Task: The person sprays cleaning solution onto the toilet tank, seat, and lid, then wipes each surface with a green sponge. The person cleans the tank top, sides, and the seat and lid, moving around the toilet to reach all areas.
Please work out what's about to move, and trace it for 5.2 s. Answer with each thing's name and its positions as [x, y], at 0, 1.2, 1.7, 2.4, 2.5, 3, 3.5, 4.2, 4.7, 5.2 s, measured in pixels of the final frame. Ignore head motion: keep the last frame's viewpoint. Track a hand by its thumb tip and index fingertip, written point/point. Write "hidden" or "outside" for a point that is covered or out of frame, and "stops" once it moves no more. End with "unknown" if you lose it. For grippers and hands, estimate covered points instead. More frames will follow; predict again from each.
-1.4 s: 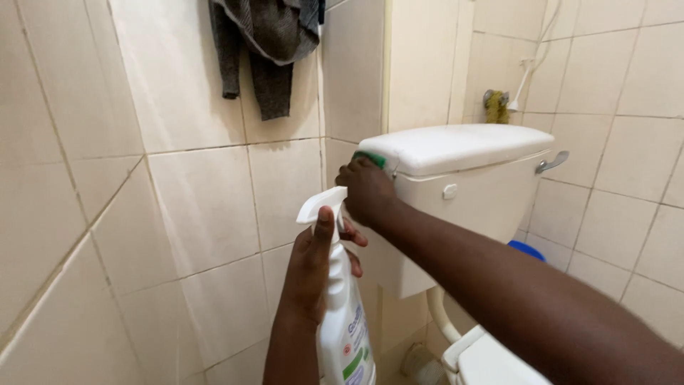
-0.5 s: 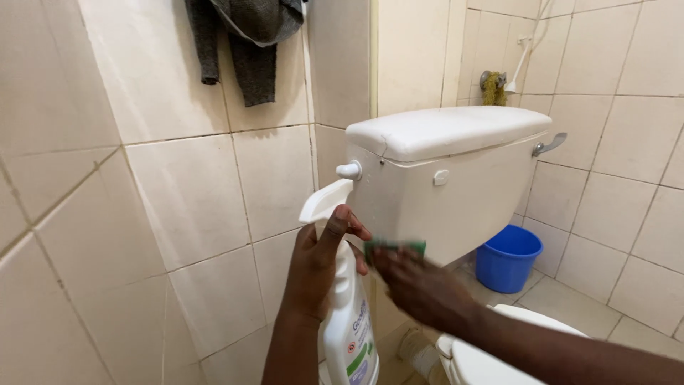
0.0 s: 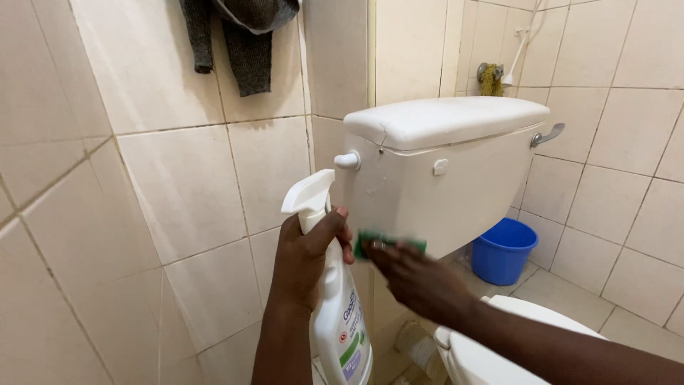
white spray bottle: [335, 287] [373, 289] [384, 280] [393, 278] [393, 280] [357, 290] [358, 297] [366, 298] [375, 288] [429, 250]
green sponge: [389, 246] [408, 230] [445, 149] [428, 167] [459, 172] [441, 231] [414, 260] [401, 234] [449, 212] [467, 126]
left hand: [345, 209]/[347, 236] [403, 199]/[403, 236] [410, 191]/[409, 222] [418, 187]/[417, 230] [419, 192]/[415, 241] [379, 201]/[380, 226] [378, 203]/[378, 228] [386, 218]/[385, 240] [395, 205]/[394, 241] [449, 158]/[444, 191]
right hand: [386, 281]/[372, 253] [389, 263]/[397, 234] [425, 181]/[435, 145] [413, 201]/[414, 167] [439, 199]/[451, 165] [429, 252]/[442, 218] [414, 278]/[429, 247] [392, 242]/[409, 237] [439, 216]/[462, 203] [444, 161]/[441, 133]

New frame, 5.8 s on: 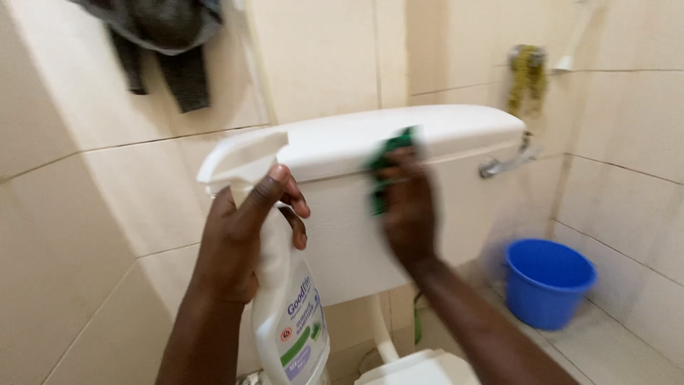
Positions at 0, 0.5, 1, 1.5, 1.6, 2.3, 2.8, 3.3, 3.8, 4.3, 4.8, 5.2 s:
white spray bottle: [280, 273] [365, 300] [396, 322] [367, 356] [364, 363] [344, 378] [350, 369] [331, 381] outside outside [384, 358] [439, 295]
green sponge: [391, 163] [428, 121] [401, 232] [408, 227] [432, 177] [382, 239] [410, 197] [370, 231] [347, 275] [368, 283] [453, 194] [465, 153]
left hand: [279, 168]/[295, 195] [340, 181]/[352, 212] [392, 213]/[385, 235] [371, 250]/[377, 275] [369, 255]/[373, 281] [353, 271]/[364, 295] [352, 280]/[339, 267] [323, 304]/[321, 290] [312, 311]/[317, 308] [306, 317]/[314, 318] [384, 281]/[382, 280] [449, 196]/[450, 242]
right hand: [401, 186]/[382, 168] [426, 149]/[408, 126] [411, 265]/[397, 241] [388, 279]/[388, 227] [381, 228]/[414, 174] [381, 300]/[372, 258] [391, 252]/[389, 205] [365, 291]/[351, 241] [355, 319]/[333, 287] [381, 333]/[358, 298] [419, 240]/[448, 186] [404, 206]/[447, 153]

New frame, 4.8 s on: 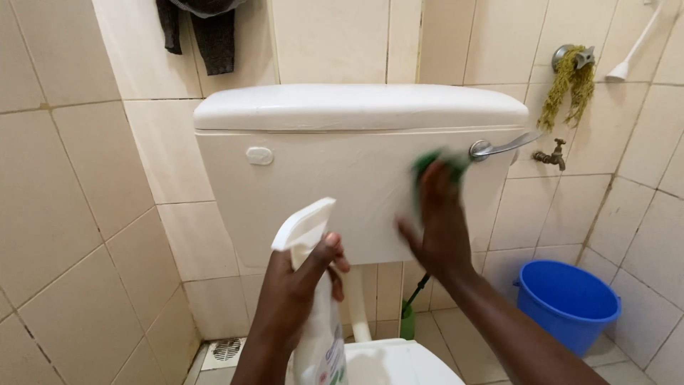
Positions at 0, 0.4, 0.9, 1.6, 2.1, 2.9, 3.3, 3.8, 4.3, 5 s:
white spray bottle: [320, 315] [374, 253] [375, 264] [386, 265] [391, 226] [405, 233] [399, 237] [422, 196] [424, 191] [427, 180]
green sponge: [439, 171] [458, 127] [422, 118] [452, 164] [450, 161] [507, 163] [511, 156] [505, 152] [496, 184] [505, 157]
left hand: [334, 238]/[341, 243] [401, 148]/[401, 203] [393, 156]/[392, 195] [407, 152]/[405, 185] [434, 119]/[421, 147] [461, 141]/[439, 169] [452, 153]/[437, 178] [494, 110]/[447, 89] [489, 103]/[448, 86] [486, 94]/[448, 77]
right hand: [395, 215]/[435, 162] [384, 176]/[438, 125] [365, 187]/[406, 115] [394, 201]/[443, 157] [399, 196]/[442, 153] [464, 190]/[497, 141] [475, 190]/[490, 142] [460, 230]/[495, 143] [438, 252]/[488, 175] [493, 131]/[499, 127]

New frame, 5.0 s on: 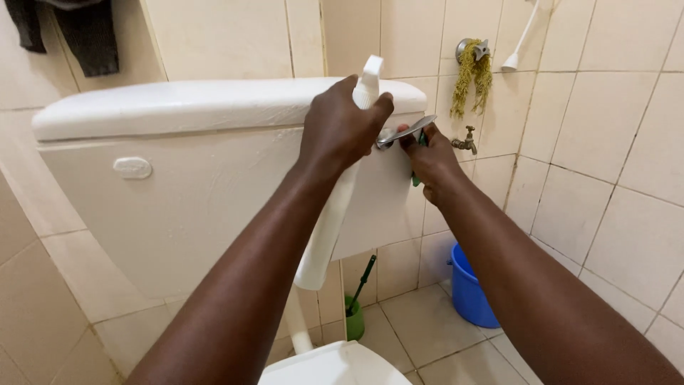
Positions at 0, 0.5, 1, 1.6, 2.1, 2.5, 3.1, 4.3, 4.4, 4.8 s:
white spray bottle: [342, 187] [339, 199] [337, 204] [285, 211] [229, 246] [165, 293] [168, 350] [284, 316] [278, 319] [256, 328]
green sponge: [418, 155] [424, 145] [393, 180] [327, 169] [354, 120] [331, 155] [352, 174] [354, 220] [392, 214] [339, 241]
left hand: [383, 98]/[351, 82] [384, 118]/[362, 89] [378, 119]/[356, 94] [321, 118]/[309, 120] [245, 118]/[248, 150] [157, 168]/[175, 204] [183, 222]/[212, 245] [308, 211]/[320, 234] [307, 215]/[318, 239] [287, 214]/[300, 249]
right hand: [402, 132]/[409, 127] [404, 117]/[418, 104] [376, 219]/[380, 178] [305, 232]/[305, 182] [311, 174]/[334, 130] [291, 212]/[307, 168] [312, 227]/[341, 178] [351, 254]/[358, 210] [380, 239]/[394, 204] [333, 247]/[346, 239]

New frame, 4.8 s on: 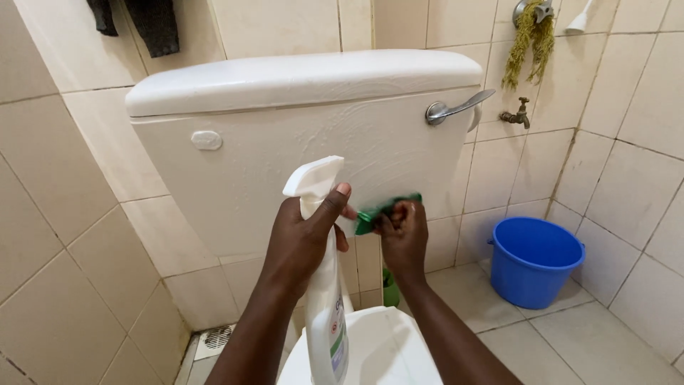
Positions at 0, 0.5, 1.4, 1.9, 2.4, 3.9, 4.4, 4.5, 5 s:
white spray bottle: [324, 278] [291, 304] [321, 287] [375, 243] [377, 245] [338, 282] [318, 291] [320, 289] [272, 296]
green sponge: [386, 212] [408, 196] [425, 210] [433, 143] [456, 131] [380, 210] [428, 196] [399, 209] [405, 139]
left hand: [351, 178]/[361, 212] [311, 211]/[325, 242] [346, 193]/[353, 230] [412, 130]/[417, 172] [413, 131]/[417, 173] [358, 196]/[361, 235] [333, 201]/[344, 216] [332, 204]/[337, 203] [275, 204]/[291, 226]
right hand: [380, 218]/[393, 210] [414, 195]/[419, 189] [429, 205]/[439, 209] [413, 153]/[446, 125] [474, 135]/[482, 137] [364, 245]/[348, 222] [396, 245]/[415, 193] [378, 257]/[387, 207] [348, 185]/[378, 144]

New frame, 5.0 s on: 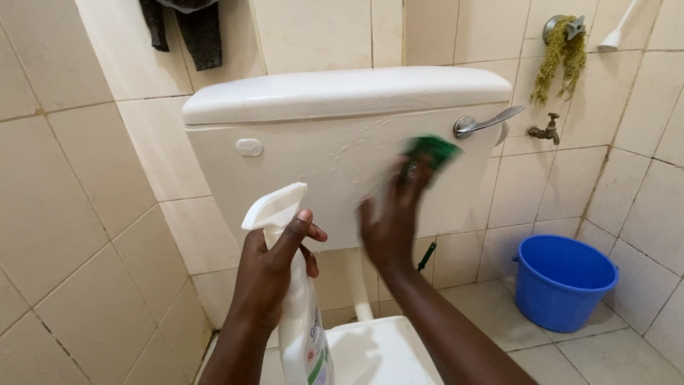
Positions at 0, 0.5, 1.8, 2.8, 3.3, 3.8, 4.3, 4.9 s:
white spray bottle: [297, 302] [301, 287] [439, 35] [484, 37] [540, 60] [610, 100] [623, 74] [626, 53]
green sponge: [429, 155] [364, 177] [451, 65] [358, 91] [453, 78] [491, 158] [506, 132] [520, 96]
left hand: [304, 214]/[316, 235] [307, 206]/[321, 224] outside/[419, 33] [410, 15]/[434, 58] [484, 41]/[493, 80] [558, 87]/[552, 115] [565, 62]/[581, 91] [571, 44]/[575, 73]
right hand: [370, 197]/[402, 159] [355, 213]/[346, 182] [438, 78]/[426, 87] [369, 108]/[344, 98] [481, 91]/[448, 75] [515, 155]/[487, 166] [537, 139]/[494, 128] [514, 98]/[507, 91]

